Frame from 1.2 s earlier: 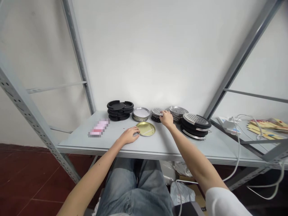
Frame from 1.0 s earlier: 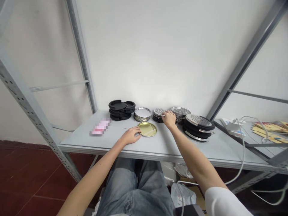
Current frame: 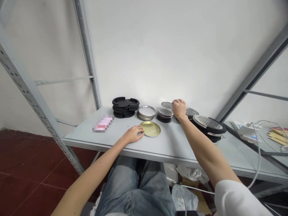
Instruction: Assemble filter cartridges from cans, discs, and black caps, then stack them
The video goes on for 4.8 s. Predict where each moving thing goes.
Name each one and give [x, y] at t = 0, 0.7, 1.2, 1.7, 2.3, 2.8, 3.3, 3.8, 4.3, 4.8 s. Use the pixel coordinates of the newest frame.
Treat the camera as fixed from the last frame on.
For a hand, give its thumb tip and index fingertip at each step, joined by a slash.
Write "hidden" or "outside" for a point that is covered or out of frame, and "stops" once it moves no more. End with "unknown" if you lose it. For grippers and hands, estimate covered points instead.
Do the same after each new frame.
perforated silver disc: [169, 105] [153, 125] [153, 129] [153, 129] [155, 131] [155, 131] [154, 132] stops
left hand: [143, 134]/[146, 134] [143, 126]/[144, 123] [144, 130]/[145, 129] [144, 131]/[146, 130] [144, 132]/[146, 130] [144, 132]/[146, 131] [144, 133]/[146, 132] stops
right hand: [173, 105]/[171, 105] [162, 126]/[159, 125] [161, 130]/[158, 129] [163, 131]/[160, 130] [163, 131]/[163, 127] [163, 131]/[162, 129] [162, 132]/[159, 129] stops

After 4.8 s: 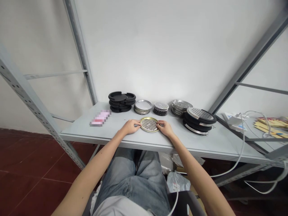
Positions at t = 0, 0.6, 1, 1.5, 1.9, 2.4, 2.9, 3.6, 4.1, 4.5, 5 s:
right hand: [157, 125]/[155, 124] [158, 125]/[156, 124] [158, 125]/[156, 125] [156, 125]/[156, 125] [157, 125]/[156, 124] [158, 123]/[156, 123] [156, 125]/[156, 125] [156, 125]/[155, 126] [156, 124]/[155, 125] [156, 123]/[156, 124] [160, 119]/[159, 120]

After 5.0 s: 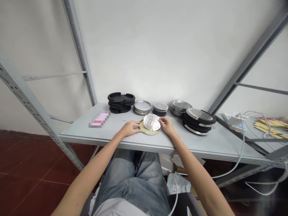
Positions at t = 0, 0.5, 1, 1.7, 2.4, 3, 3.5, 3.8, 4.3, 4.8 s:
perforated silver disc: [152, 122] [152, 124] [152, 123] [147, 129] [158, 118] [154, 120] [151, 129] stops
left hand: [142, 131]/[142, 128] [139, 128]/[140, 128] [139, 126]/[141, 126] [138, 124]/[141, 124] [139, 128]/[142, 129] [142, 134]/[142, 124] [143, 139]/[142, 120] [143, 139]/[144, 122] [143, 136]/[144, 126] [143, 136]/[143, 129]
right hand: [159, 120]/[159, 121] [159, 120]/[159, 121] [159, 119]/[158, 120] [154, 124]/[153, 124] [166, 117]/[165, 118] [161, 119]/[161, 122] [156, 125]/[158, 128] [155, 126]/[156, 128] stops

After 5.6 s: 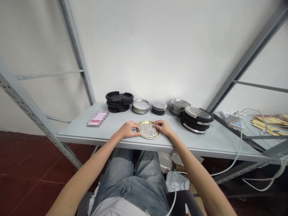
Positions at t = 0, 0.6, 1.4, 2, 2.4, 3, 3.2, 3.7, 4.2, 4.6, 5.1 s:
gold shallow metal can: [148, 130] [148, 129] [146, 128] [146, 127] [143, 126] stops
perforated silver disc: [148, 130] [148, 129] [146, 127] [147, 126] [144, 125] [143, 124] stops
left hand: [142, 135]/[141, 131] [141, 130]/[141, 127] [151, 134]/[149, 120] [151, 132]/[148, 124] [147, 130]/[145, 122] [147, 130]/[145, 121] [146, 128]/[145, 122] [145, 123]/[144, 119] [145, 125]/[144, 119] stops
right hand: [154, 126]/[153, 126] [154, 124]/[154, 125] [151, 122]/[150, 124] [156, 127]/[155, 131] [153, 133]/[149, 129] [151, 131]/[149, 129] [150, 130]/[149, 130] [149, 129]/[149, 130] stops

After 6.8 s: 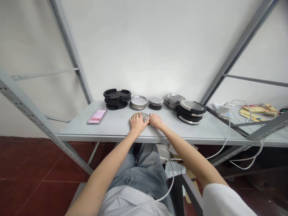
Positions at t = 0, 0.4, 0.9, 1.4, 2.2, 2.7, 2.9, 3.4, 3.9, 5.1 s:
left hand: [148, 118]/[141, 114] [148, 118]/[141, 114] [148, 119]/[141, 114] [148, 122]/[144, 117] [138, 116]/[137, 111] [136, 121]/[137, 117] [135, 121]/[137, 116] [135, 121]/[137, 117] [135, 121]/[137, 117] [137, 120]/[139, 117]

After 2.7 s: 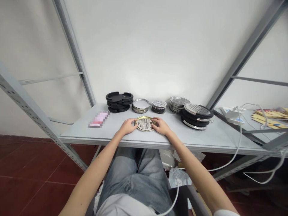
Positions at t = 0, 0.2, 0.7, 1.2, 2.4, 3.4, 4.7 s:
left hand: [137, 125]/[138, 121] [136, 125]/[138, 120] [136, 124]/[138, 120] [137, 125]/[139, 121] [139, 124]/[140, 121] [149, 130]/[149, 124] [149, 130]/[148, 127]

